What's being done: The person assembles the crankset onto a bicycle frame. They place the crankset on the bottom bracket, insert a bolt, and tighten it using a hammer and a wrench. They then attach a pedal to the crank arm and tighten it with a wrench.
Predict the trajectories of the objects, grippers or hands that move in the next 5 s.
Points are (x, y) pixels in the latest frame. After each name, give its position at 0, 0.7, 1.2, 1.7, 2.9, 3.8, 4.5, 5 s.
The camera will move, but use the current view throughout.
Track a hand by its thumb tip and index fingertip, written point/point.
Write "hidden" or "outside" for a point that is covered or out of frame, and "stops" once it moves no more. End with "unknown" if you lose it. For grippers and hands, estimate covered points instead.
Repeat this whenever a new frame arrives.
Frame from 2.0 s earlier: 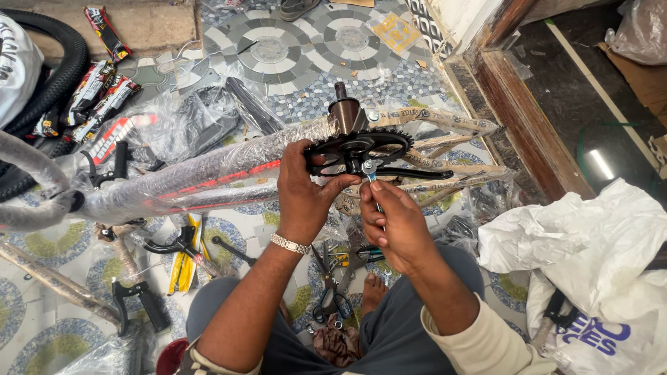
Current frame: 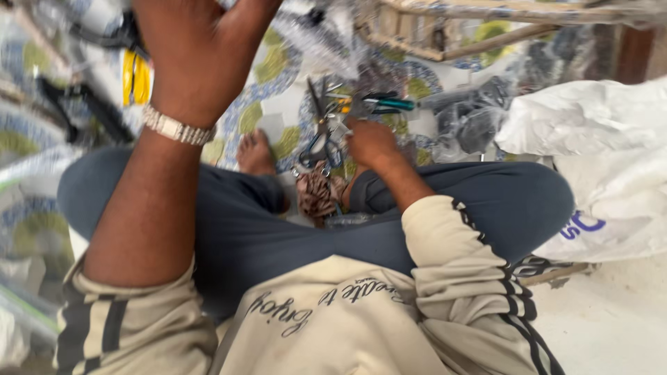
black crank arm: (207, 63) (207, 63) (207, 63) hidden (209, 66) (223, 75) (225, 72) (249, 71)
right hand: (345, 136)/(347, 129) (540, 26)/(520, 11) (595, 68)/(544, 53) (476, 128)/(458, 124) (470, 116)/(479, 111) (349, 139)/(343, 121) (335, 152)/(339, 139) (333, 145)/(326, 134)

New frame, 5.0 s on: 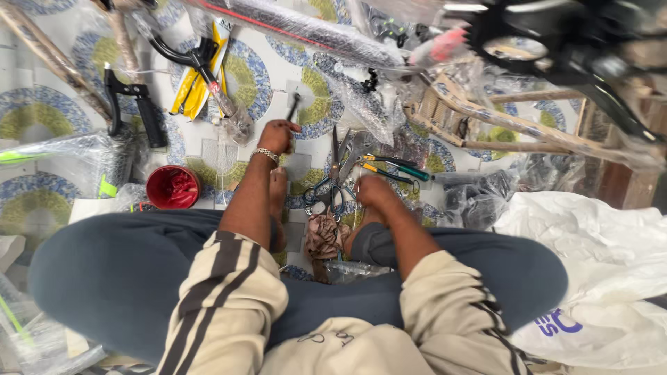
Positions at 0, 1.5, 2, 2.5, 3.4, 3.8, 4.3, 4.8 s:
black crank arm: (292, 112) (365, 164) hidden hidden hidden hidden hidden hidden
silver cotter pin bolt: hidden (377, 171) (378, 178) (370, 178) (361, 184) (362, 183) (364, 185) (381, 188)
left hand: (295, 122)/(307, 126) (372, 183)/(353, 172) (371, 189)/(352, 179) (366, 191)/(347, 182) (364, 194)/(345, 185) stops
right hand: (350, 196)/(346, 184) (388, 182)/(385, 166) (385, 190)/(384, 176) (377, 188)/(374, 171) (370, 180)/(364, 191) (372, 174)/(361, 190) (375, 184)/(365, 186) (372, 192)/(372, 186)

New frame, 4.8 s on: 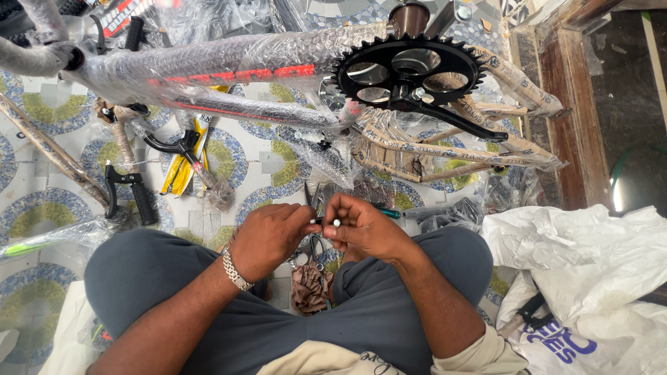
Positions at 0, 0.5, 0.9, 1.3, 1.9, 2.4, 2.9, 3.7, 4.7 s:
black crank arm: hidden (327, 222) (330, 223) (332, 212) (325, 201) (325, 197) (493, 190) (557, 46) (507, 64)
left hand: (317, 231)/(304, 223) (320, 231)/(309, 220) (320, 233)/(308, 222) (315, 220)/(300, 214) (320, 200)/(307, 193) (281, 195)/(286, 196) (292, 195)/(302, 198) (262, 83)/(258, 74) (324, 150)/(325, 149)
right hand: (329, 228)/(330, 223) (455, 134)/(487, 133) (404, 137)/(418, 146) (369, 135)/(376, 139) (351, 125)/(356, 127) (364, 208)/(347, 201) (498, 187)/(482, 180) (585, 53)/(568, 45) (540, 74)/(527, 62)

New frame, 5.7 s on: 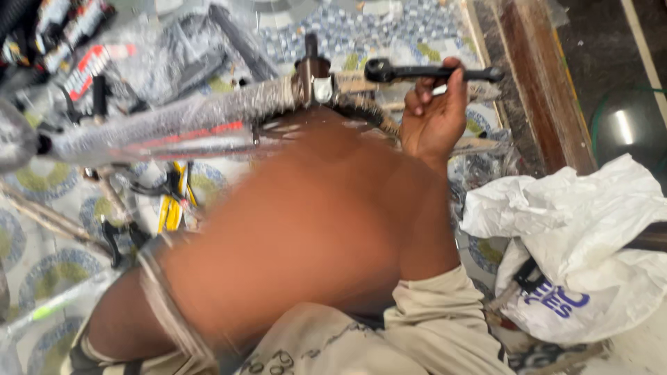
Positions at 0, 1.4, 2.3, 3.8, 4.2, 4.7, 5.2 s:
black crank arm: (431, 73) outside outside outside outside outside outside
silver cotter pin bolt: hidden hidden hidden (396, 2) (391, 8) (392, 10) (387, 13)
left hand: (396, 219)/(393, 200) (317, 65)/(319, 51) (313, 56)/(309, 58) (303, 57)/(301, 55) (304, 62)/(302, 59) (306, 62)/(304, 60) (308, 61)/(307, 61)
right hand: (463, 74)/(450, 65) outside outside outside (360, 1)/outside (360, 2)/outside (353, 10)/outside

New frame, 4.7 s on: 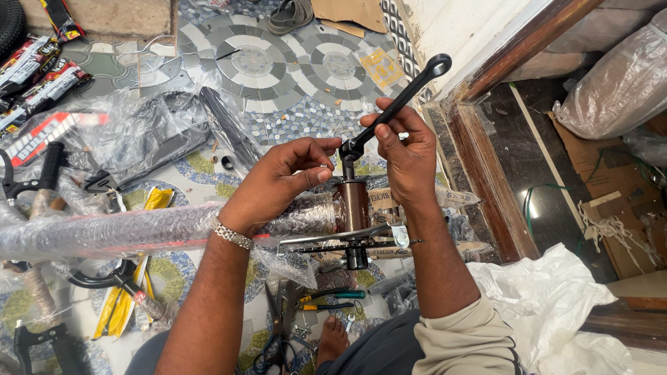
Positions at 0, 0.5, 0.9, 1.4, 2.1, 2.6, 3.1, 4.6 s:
black crank arm: (396, 106) (394, 109) (393, 111) (392, 112) (393, 118) (379, 120) (387, 116) (397, 176)
silver cotter pin bolt: (402, 136) (401, 140) (399, 142) (399, 142) (397, 147) (391, 147) (386, 148) hidden
left hand: (329, 175)/(325, 171) (331, 173)/(327, 172) (331, 175)/(325, 174) (331, 177)/(325, 174) (332, 177)/(327, 175) (327, 177)/(323, 174) (320, 159)/(316, 160) (345, 125)/(337, 136)
right hand: (376, 128)/(381, 104) (372, 134)/(376, 107) (372, 137)/(375, 110) (378, 134)/(369, 119) (373, 142)/(365, 130) (355, 152)/(353, 136) (351, 159)/(353, 141) (366, 180)/(357, 187)

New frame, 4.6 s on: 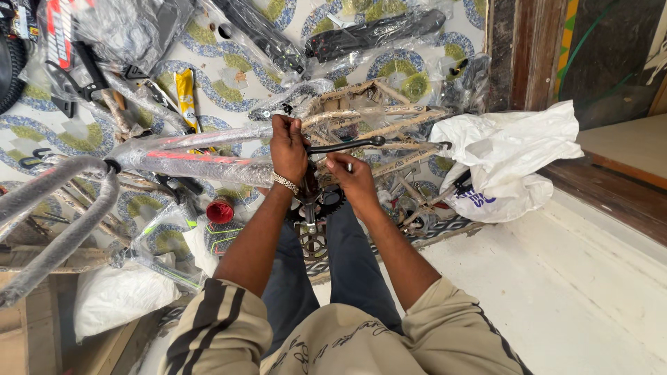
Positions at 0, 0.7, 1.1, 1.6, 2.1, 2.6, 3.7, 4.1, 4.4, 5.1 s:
black crank arm: (341, 146) (336, 135) (340, 139) (341, 143) (340, 142) (341, 143) (340, 145) (341, 144) (341, 145) (350, 131)
left hand: (301, 99)/(296, 107) (306, 98)/(294, 106) (303, 100)/(294, 108) (297, 101)/(292, 109) (296, 98)/(293, 107) (285, 101)/(289, 111) (298, 132)/(298, 132) (293, 132)/(290, 131) stops
right hand: (317, 150)/(316, 144) (355, 157)/(354, 156) (352, 159)/(354, 157) (337, 145)/(339, 131) (336, 124)/(336, 115) (341, 123)/(343, 117) (342, 129)/(343, 118) (339, 134)/(343, 121) (340, 136)/(344, 127) (354, 115)/(358, 112)

